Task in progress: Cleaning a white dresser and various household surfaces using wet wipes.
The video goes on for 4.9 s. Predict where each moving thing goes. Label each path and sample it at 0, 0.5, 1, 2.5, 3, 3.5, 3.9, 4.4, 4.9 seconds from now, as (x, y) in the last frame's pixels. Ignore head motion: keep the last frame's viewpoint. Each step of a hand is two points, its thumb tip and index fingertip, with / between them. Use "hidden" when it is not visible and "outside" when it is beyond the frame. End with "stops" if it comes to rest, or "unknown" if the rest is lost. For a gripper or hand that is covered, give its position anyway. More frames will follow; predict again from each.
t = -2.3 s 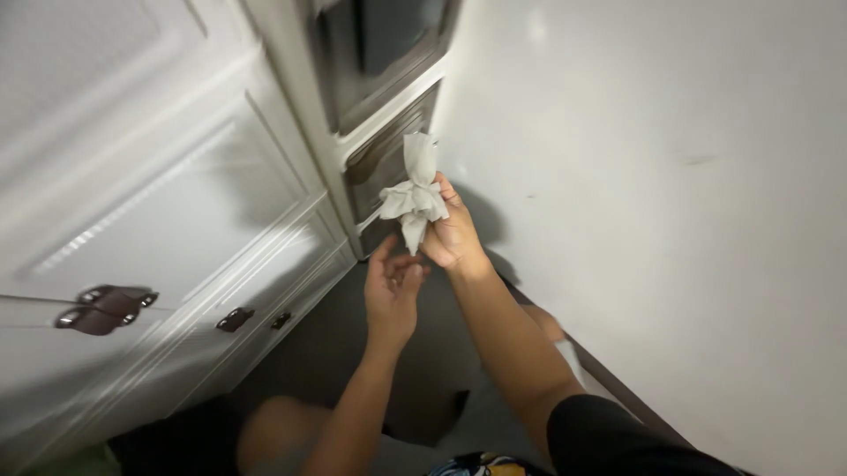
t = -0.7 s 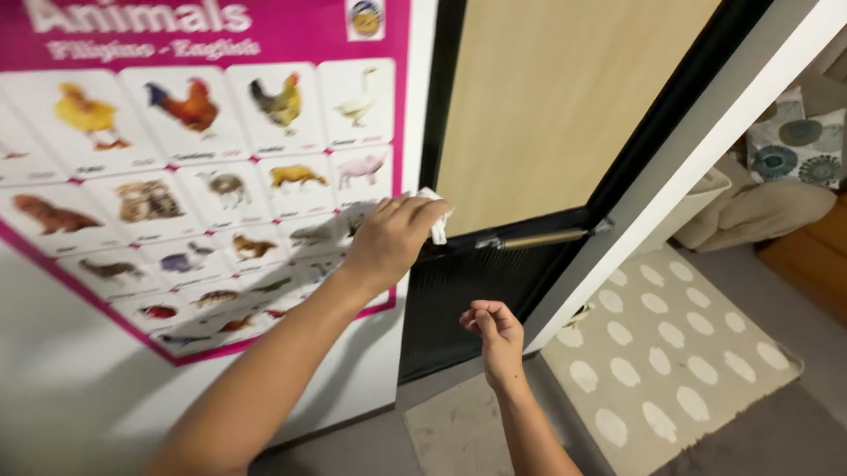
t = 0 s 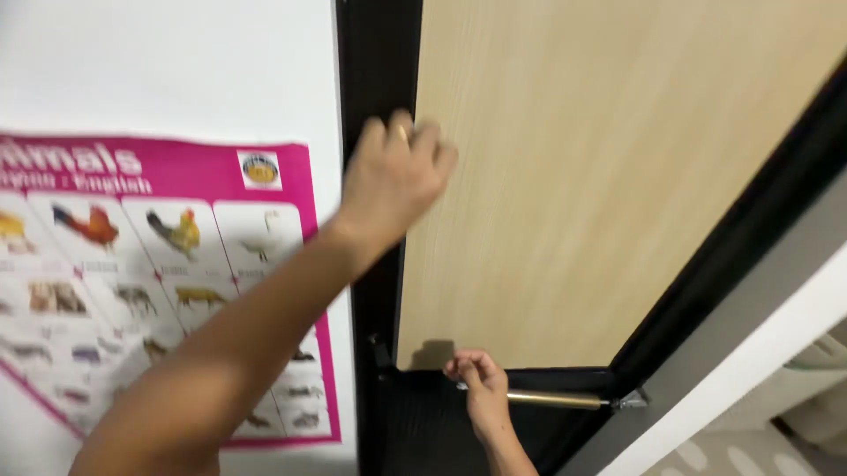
crumpled white wet wipe: (413, 130) (416, 163) (419, 169) outside (725, 171) (684, 225) (659, 260) (597, 313) (545, 357)
left hand: (421, 163)/(431, 147) (407, 191)/(409, 158) (415, 175)/(412, 167) outside (694, 167)/(703, 153) unknown
right hand: (463, 354)/(454, 354) (445, 351)/(438, 349) (451, 365)/(443, 357) (473, 333)/(472, 302) (704, 297)/(721, 282) (722, 330)/(737, 312) (712, 331)/(717, 316) (674, 367)/(670, 355) (630, 382)/(626, 372)

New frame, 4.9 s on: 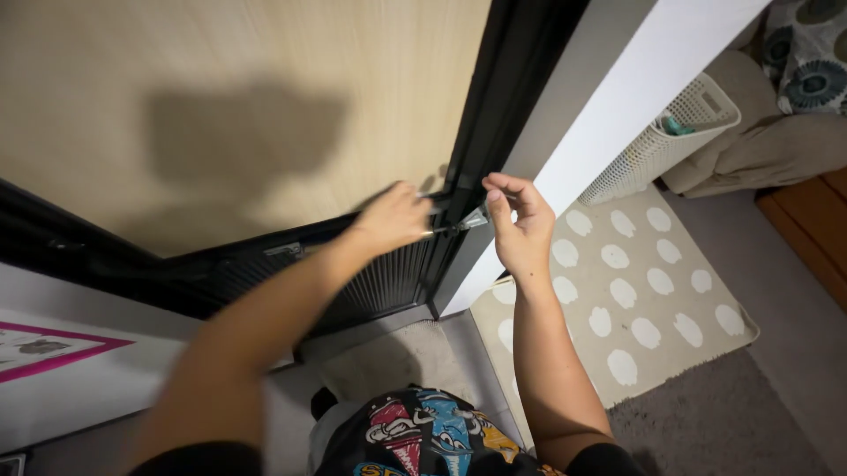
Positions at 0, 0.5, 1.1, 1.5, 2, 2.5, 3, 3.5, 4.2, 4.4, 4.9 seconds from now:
crumpled white wet wipe: (410, 173) (376, 220) (221, 263) (146, 255) (179, 250) (191, 270) (293, 198) (278, 202) (168, 232) (126, 215) (207, 246)
left hand: (412, 225)/(404, 220) (363, 236)/(358, 228) (205, 269)/(204, 257) (136, 254)/(125, 241) (175, 251)/(170, 238) (175, 273)/(169, 260) (286, 203)/(279, 198) (258, 194)/(252, 198) (156, 235)/(146, 229) (123, 225)/(107, 211) (194, 248)/(182, 241)
right hand: (492, 189)/(493, 179) (422, 207)/(423, 197) (258, 229)/(261, 216) (236, 260)/(240, 249) (229, 281)/(232, 268) (262, 265)/(266, 253) (383, 223)/(377, 211) (417, 234)/(408, 222) (364, 246)/(356, 234) (335, 266)/(329, 253) (287, 299)/(286, 282)

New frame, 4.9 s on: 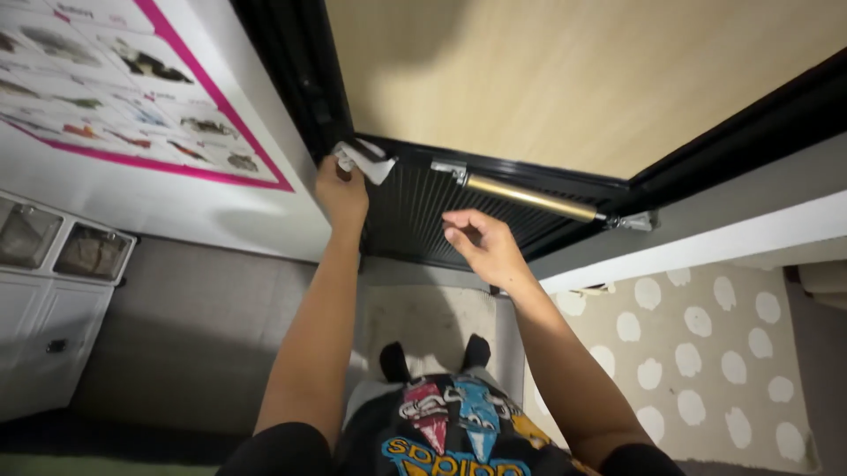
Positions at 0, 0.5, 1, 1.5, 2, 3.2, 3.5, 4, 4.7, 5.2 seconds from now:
crumpled white wet wipe: (367, 163) (400, 208) (324, 263) (3, 391) outside hidden hidden outside outside outside
left hand: (355, 162)/(347, 152) (403, 217)/(403, 202) (258, 286)/(268, 256) outside outside outside outside outside outside outside
right hand: (446, 228)/(445, 212) (408, 221)/(409, 191) (322, 231)/(313, 226) (19, 400)/outside outside outside outside outside outside outside

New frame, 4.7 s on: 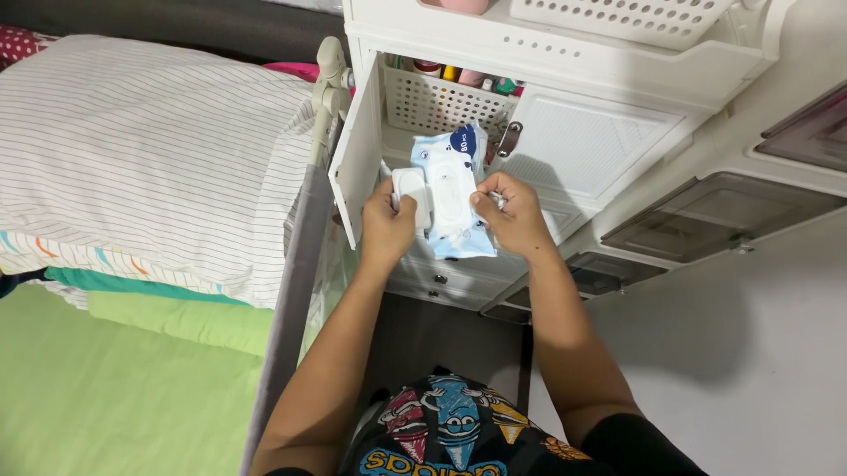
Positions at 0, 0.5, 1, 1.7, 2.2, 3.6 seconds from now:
blue and white wet wipes pack: (453, 193) (454, 200) (458, 197) (460, 197) (457, 212) (420, 126)
fresh white wet wipe: hidden hidden hidden (452, 197) (425, 211) hidden
left hand: (413, 196)/(412, 180) (441, 211)/(440, 200) (449, 205)/(449, 197) (445, 207)/(450, 202) (408, 184)/(411, 184) (404, 221)/(390, 191)
right hand: (468, 198)/(474, 201) (473, 201)/(479, 205) (478, 201)/(484, 205) (476, 202)/(482, 206) (477, 202)/(482, 206) (438, 116)/(443, 115)

